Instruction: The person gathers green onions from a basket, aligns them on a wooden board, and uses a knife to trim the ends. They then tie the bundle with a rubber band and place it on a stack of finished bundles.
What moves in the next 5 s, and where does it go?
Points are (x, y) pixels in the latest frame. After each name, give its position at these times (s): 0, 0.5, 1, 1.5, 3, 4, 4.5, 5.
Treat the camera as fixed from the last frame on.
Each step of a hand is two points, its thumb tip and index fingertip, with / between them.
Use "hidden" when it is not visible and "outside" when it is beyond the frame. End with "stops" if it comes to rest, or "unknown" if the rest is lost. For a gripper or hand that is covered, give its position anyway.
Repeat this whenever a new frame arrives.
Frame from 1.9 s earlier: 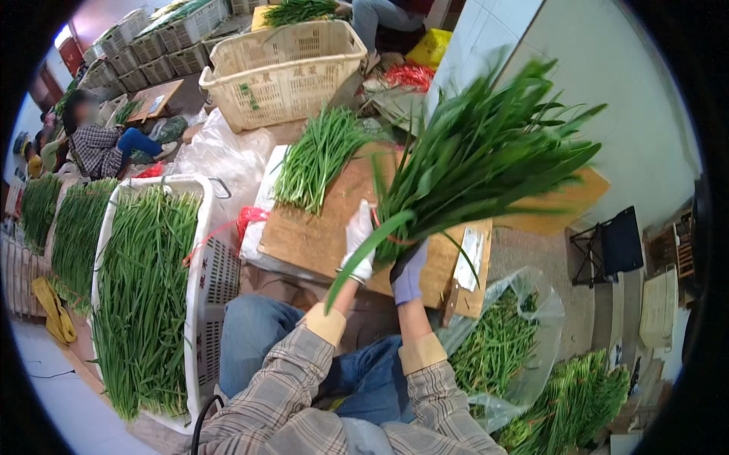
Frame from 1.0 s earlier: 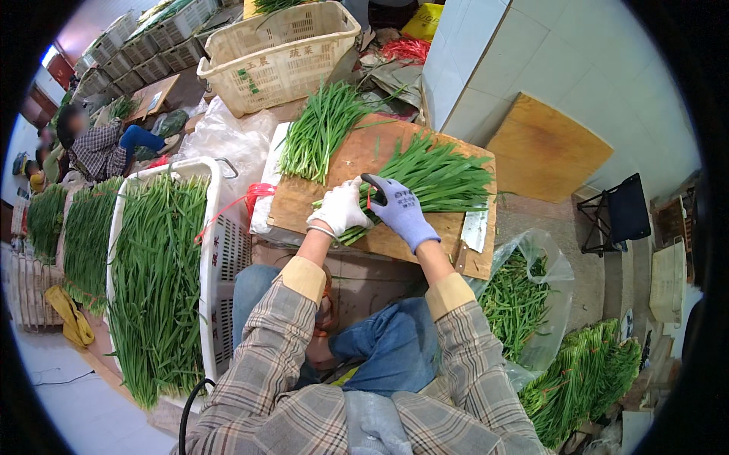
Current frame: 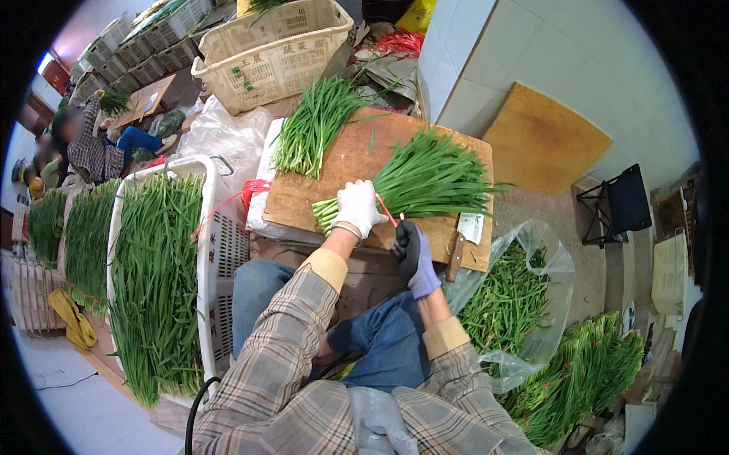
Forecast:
left hand: (384, 218)/(365, 193) (379, 218)/(366, 184) (382, 204)/(367, 182) (375, 198)/(361, 181) (372, 211)/(358, 184) (374, 211)/(363, 189) (375, 210)/(364, 187) (370, 192)/(358, 182)
right hand: (402, 221)/(404, 233) (433, 205)/(429, 200) (452, 200)/(447, 201) (488, 264)/(481, 258) (367, 221)/(381, 221) (407, 188)/(403, 189) (424, 186)/(422, 186) (528, 290)/(541, 292)

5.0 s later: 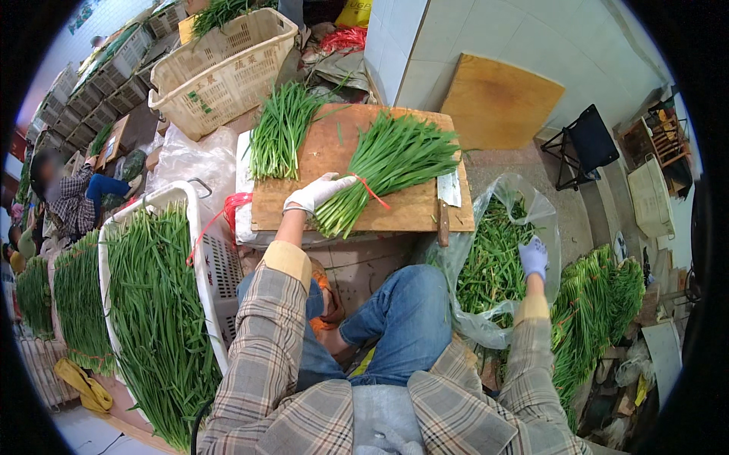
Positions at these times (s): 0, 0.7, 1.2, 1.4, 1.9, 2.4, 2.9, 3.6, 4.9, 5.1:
green onion bundle tied with red band: (387, 166) (402, 190) (331, 176) (331, 182) (336, 183) stops
cleaver with wooden handle: (448, 196) (448, 196) (448, 196) (448, 196) (451, 186) (479, 185) (456, 177) (422, 185) stops
left hand: (351, 180)/(336, 175) (356, 170)/(349, 195) (242, 152)/(276, 136) (183, 165)/(213, 144) (398, 200)/(393, 145) (388, 201)/(389, 160) (411, 166)/(406, 140) (392, 202)/(382, 171) (397, 183)/(384, 166) (394, 204)/(386, 178)
right hand: (519, 241)/(531, 240) (396, 214)/(392, 213) (392, 203)/(374, 168) (386, 186)/(365, 159) (427, 231)/(453, 215) (473, 221)/(473, 205) (452, 225)/(453, 208) (424, 225)/(431, 219) (416, 229)/(423, 220) (417, 229)/(424, 221)

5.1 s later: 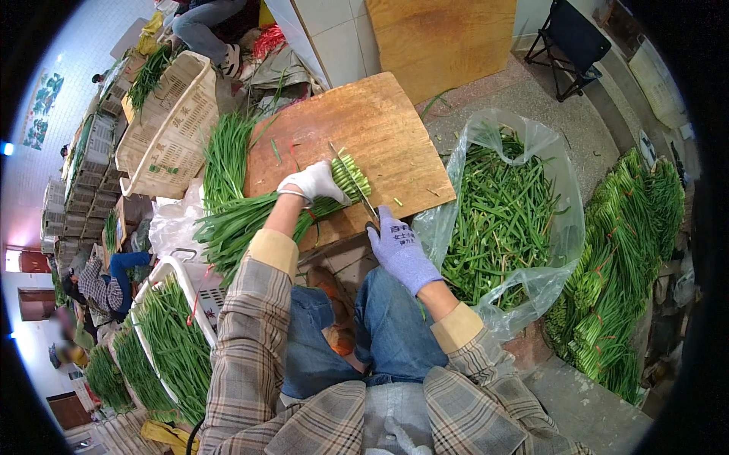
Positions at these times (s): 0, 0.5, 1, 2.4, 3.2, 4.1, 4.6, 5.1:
green onion bundle tied with red band: (277, 214) (271, 217) (276, 221) (270, 221) (254, 214) (252, 283) (255, 309) (255, 319)
cleaver with wooden handle: (354, 183) (352, 186) (350, 184) (396, 153) (359, 208) outside stops
left hand: (347, 204)/(334, 176) (342, 195)/(330, 176) (337, 192)/(333, 178) (346, 202)/(322, 155) (289, 214)/(264, 171) (291, 295)/(272, 225) (302, 306)/(281, 226) (303, 303)/(285, 231)
right hand: (370, 228)/(380, 214) (368, 231)/(379, 220) (366, 222)/(378, 211) (406, 181)/(414, 175) (391, 227)/(400, 205) (384, 192)/(381, 167) (274, 325)/(254, 302) (297, 332)/(281, 313)

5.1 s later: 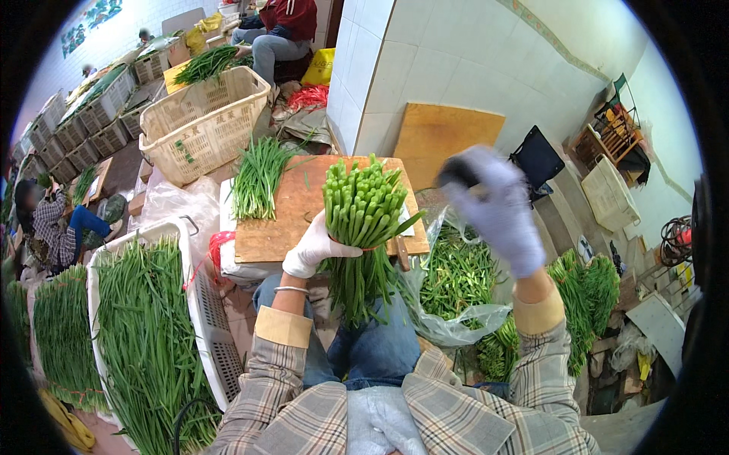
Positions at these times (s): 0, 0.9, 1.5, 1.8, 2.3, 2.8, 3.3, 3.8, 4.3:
green onion bundle tied with red band: (363, 227) (368, 234) (369, 237) (372, 236) (370, 235) (385, 246) (384, 251) (381, 245) (368, 242)
single green onion leaf: hidden hidden hidden hidden hidden hidden hidden (422, 252) (513, 177)
left hand: (362, 252)/(361, 207) (368, 259)/(367, 206) (368, 261)/(368, 206) (372, 261)/(373, 213) (369, 261)/(369, 214) (379, 268)/(378, 213) (375, 276)/(376, 220) (374, 271)/(374, 225) (365, 264)/(364, 223)
right hand: (457, 179)/(462, 168) (413, 219)/(412, 208) (408, 226)/(411, 212) (409, 217)/(411, 206) (427, 184)/(427, 170) (507, 245)/(511, 237) (444, 227)/(445, 207) (442, 253)/(443, 243) (602, 211)/(596, 201)

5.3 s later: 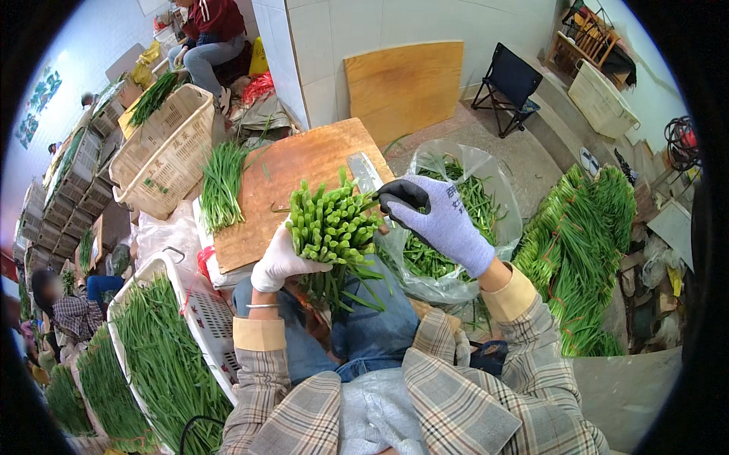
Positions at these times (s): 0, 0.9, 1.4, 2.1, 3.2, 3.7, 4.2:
green onion bundle tied with red band: (334, 239) (327, 254) (343, 264) stops
left hand: (334, 269)/(324, 212) (335, 290)/(313, 239) (345, 298)/(317, 235) (346, 297)/(322, 235) stops
right hand: (389, 204)/(389, 197) (502, 182)/(504, 176) (392, 230)/(388, 217) (411, 193)/(401, 180) (390, 233)/(381, 216) (527, 159)/(528, 149) (394, 241)/(380, 228)

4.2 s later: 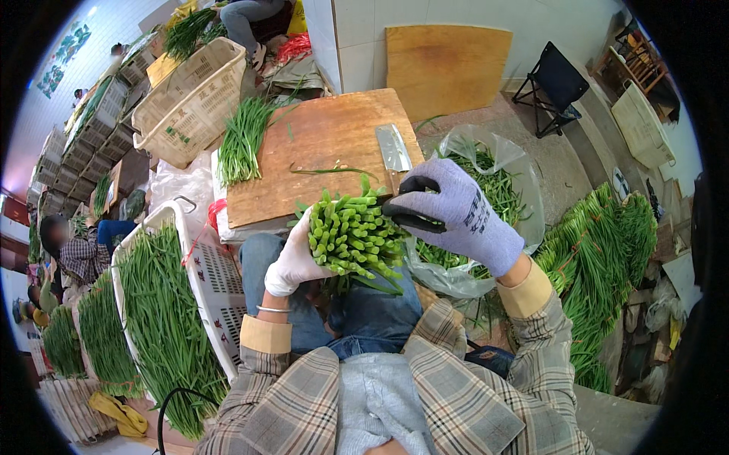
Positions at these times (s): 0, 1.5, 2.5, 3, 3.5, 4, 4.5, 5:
green onion bundle tied with red band: (354, 238) (353, 241) (354, 239) (349, 242) (345, 243) (343, 239) (340, 237) (339, 235)
left hand: (350, 269)/(338, 206) (345, 272)/(339, 208) (342, 274)/(331, 206) (337, 272)/(330, 206) (336, 275)/(326, 207) (332, 271)/(328, 212) (320, 266)/(327, 212) (310, 251)/(332, 216)
right hand: (408, 223)/(395, 205) (402, 239)/(386, 218) (575, 172)/(571, 166) (386, 197)/(377, 182) (382, 224)/(380, 198) (369, 223)/(371, 193) (367, 217)/(369, 188) (368, 216)/(369, 188)

